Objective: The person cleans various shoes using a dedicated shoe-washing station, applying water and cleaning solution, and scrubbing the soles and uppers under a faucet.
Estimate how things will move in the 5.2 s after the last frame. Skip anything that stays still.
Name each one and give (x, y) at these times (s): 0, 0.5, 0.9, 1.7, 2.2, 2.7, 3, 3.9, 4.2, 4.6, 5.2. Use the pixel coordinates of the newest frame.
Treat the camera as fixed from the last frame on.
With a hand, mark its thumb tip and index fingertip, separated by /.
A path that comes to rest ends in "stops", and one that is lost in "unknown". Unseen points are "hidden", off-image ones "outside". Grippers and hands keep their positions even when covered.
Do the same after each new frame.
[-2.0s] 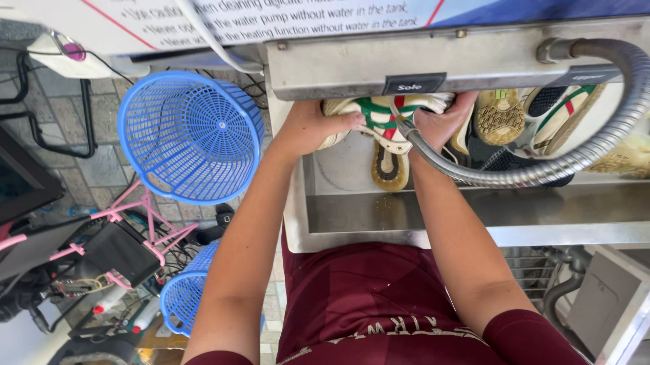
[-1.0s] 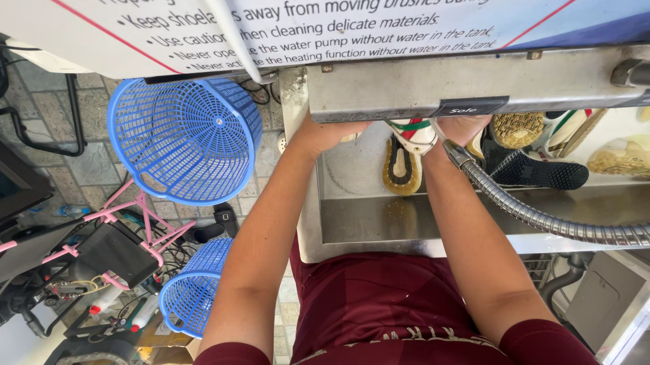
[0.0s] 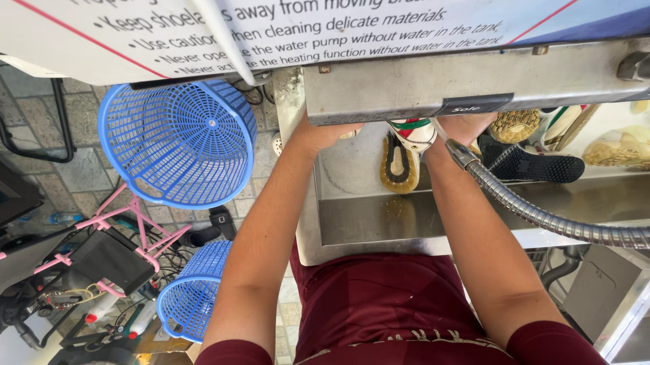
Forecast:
cream sneaker with green and red stripes: (409, 130) (406, 130) (403, 147) (378, 144) (363, 125) (353, 125) (353, 128) (372, 131) (373, 126) (389, 120) (385, 119)
left hand: (364, 122)/(358, 92) (364, 124)/(358, 86) (350, 191)/(340, 110) (331, 181)/(330, 115) (327, 149)/(322, 80) (327, 138)/(306, 69) (327, 140)/(306, 74) (333, 165)/(330, 96) (361, 153)/(336, 84) (370, 123)/(351, 82) (364, 107)/(331, 64)
right hand: (384, 97)/(406, 81) (385, 100)/(415, 79) (449, 114)/(494, 113) (453, 118)/(407, 116) (437, 69)/(388, 55) (427, 69)/(385, 53) (428, 74)/(387, 57) (414, 117)/(417, 85) (416, 108)/(417, 86) (430, 68)/(408, 63) (432, 63)/(405, 55)

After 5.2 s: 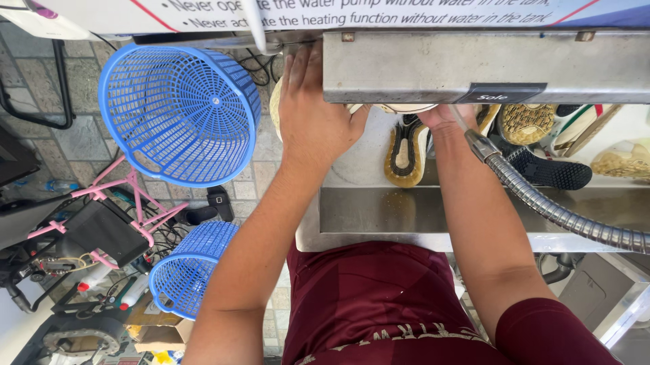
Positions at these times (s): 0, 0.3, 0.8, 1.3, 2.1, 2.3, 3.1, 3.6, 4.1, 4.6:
cream sneaker with green and red stripes: (396, 107) (405, 109) (349, 111) (298, 73) (386, 110) (411, 122) (508, 222) (490, 183) (453, 209) (421, 138)
left hand: (377, 91)/(346, 40) (379, 88)/(346, 43) (367, 88)/(344, 56) (356, 83)/(338, 63) (345, 94)/(337, 73) (354, 127)/(355, 107) (479, 258)/(493, 223) (502, 258)/(470, 212) (401, 194)/(390, 163) (355, 108)/(379, 110)
right hand: (451, 52)/(423, 41) (456, 54)/(423, 44) (456, 66)/(440, 50) (460, 70)/(439, 54) (440, 90)/(445, 68) (457, 154)/(481, 81) (553, 228)/(630, 173) (470, 198)/(478, 154) (459, 216)/(440, 174) (499, 144)/(490, 108)

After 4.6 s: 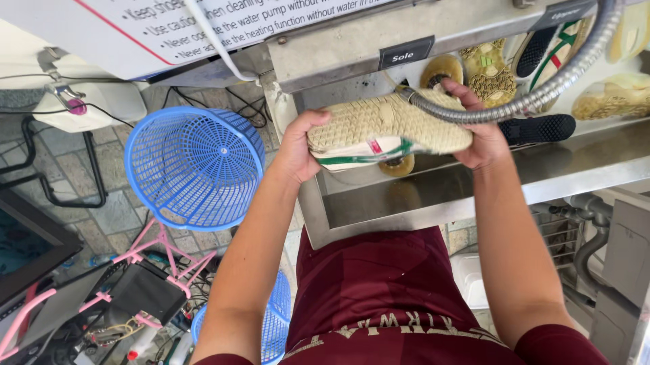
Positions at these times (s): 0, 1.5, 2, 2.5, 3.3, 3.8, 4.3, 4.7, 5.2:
cream sneaker with green and red stripes: (388, 130) (373, 110) (376, 113) (382, 114) (388, 111) (407, 106) (413, 105) (404, 120) (429, 151)
left hand: (324, 118)/(347, 116) (305, 82)/(323, 79) (283, 73)/(310, 59) (288, 72)/(318, 60) (306, 75)/(325, 68) (314, 88)/(331, 82) (307, 90)/(335, 83) (300, 114)/(333, 110) (342, 167)/(364, 156)
right hand: (454, 117)/(442, 90) (383, 90)/(381, 81) (395, 87)/(393, 78) (397, 90)/(396, 79) (391, 92)/(385, 82) (394, 104)/(384, 98) (391, 122)/(386, 111) (434, 145)/(400, 117) (468, 160)/(441, 128)

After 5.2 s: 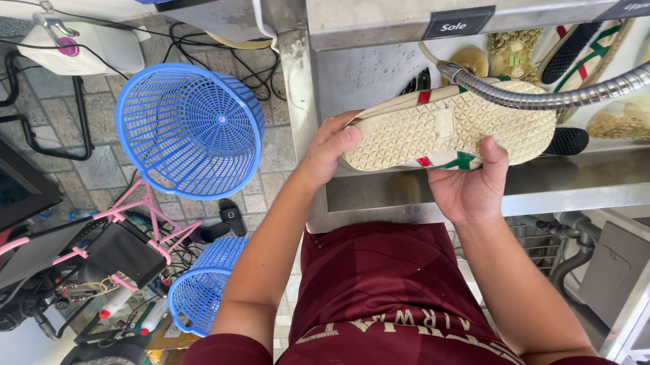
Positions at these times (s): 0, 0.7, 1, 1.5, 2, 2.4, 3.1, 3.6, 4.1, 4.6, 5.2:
cream sneaker with green and red stripes: (449, 127) (425, 107) (391, 90) (363, 78) (344, 90) (398, 86) (358, 72) (357, 71) (373, 80) (362, 76) (348, 79)
left hand: (355, 133)/(378, 127) (365, 149)/(362, 95) (334, 125)/(332, 80) (337, 75)/(338, 37) (350, 66)/(344, 50) (358, 125)/(340, 80) (341, 67)/(328, 30) (360, 59)/(334, 23) (361, 89)/(334, 52) (350, 75)/(330, 38) (360, 57)/(332, 25)
right hand: (491, 139)/(464, 105) (479, 135)/(429, 118) (468, 84)/(443, 61) (453, 36)/(438, 31) (445, 45)/(412, 49) (460, 64)/(394, 71) (439, 21)/(405, 8) (453, 12)/outside (460, 42)/(421, 26) (440, 22)/(408, 12) (458, 7)/outside

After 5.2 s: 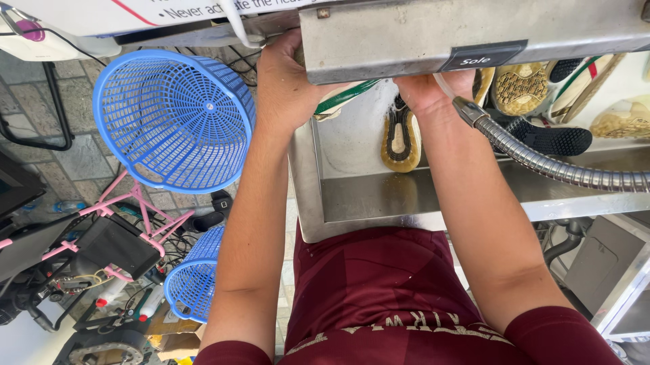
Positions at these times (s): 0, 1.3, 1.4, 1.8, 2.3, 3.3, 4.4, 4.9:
cream sneaker with green and red stripes: (347, 93) (498, 189) (510, 198) (531, 204) (562, 197) (475, 188) (396, 116) (410, 96)
left hand: (362, 74)/(329, 36) (427, 199)/(426, 178) (416, 201)/(424, 185) (434, 217)/(430, 181) (459, 227)/(449, 195) (435, 147)/(457, 132) (317, 26)/(355, 23) unknown
right hand: (473, 15)/outside (579, 197)/(529, 135) (598, 208)/(546, 142) (629, 248)/(566, 169) (597, 256)/(566, 171) (536, 155)/(489, 154) (417, 73)/(380, 57) (418, 27)/(379, 12)

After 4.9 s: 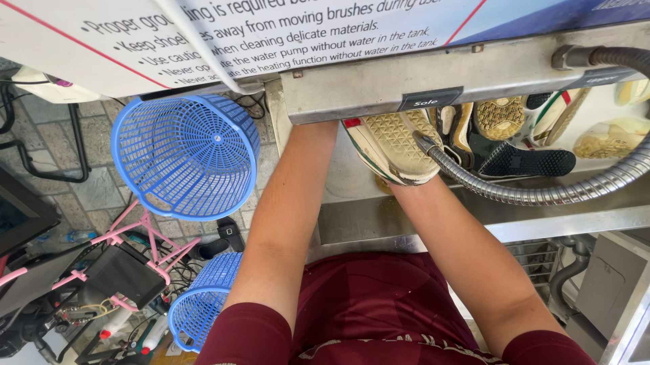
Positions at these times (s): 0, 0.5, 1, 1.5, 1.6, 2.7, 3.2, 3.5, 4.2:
cream sneaker with green and red stripes: (391, 140) (399, 151) (401, 149) (408, 137) (406, 140) (487, 254) (484, 244) (485, 211) (423, 180)
right hand: (394, 84)/(361, 71) (398, 102)/(363, 89) (407, 96)/(373, 83) (421, 85)/(387, 71) (421, 91)/(388, 77) (528, 230)/(470, 212) (546, 219)/(492, 195) (643, 224)/(549, 186) (508, 173)/(480, 139)

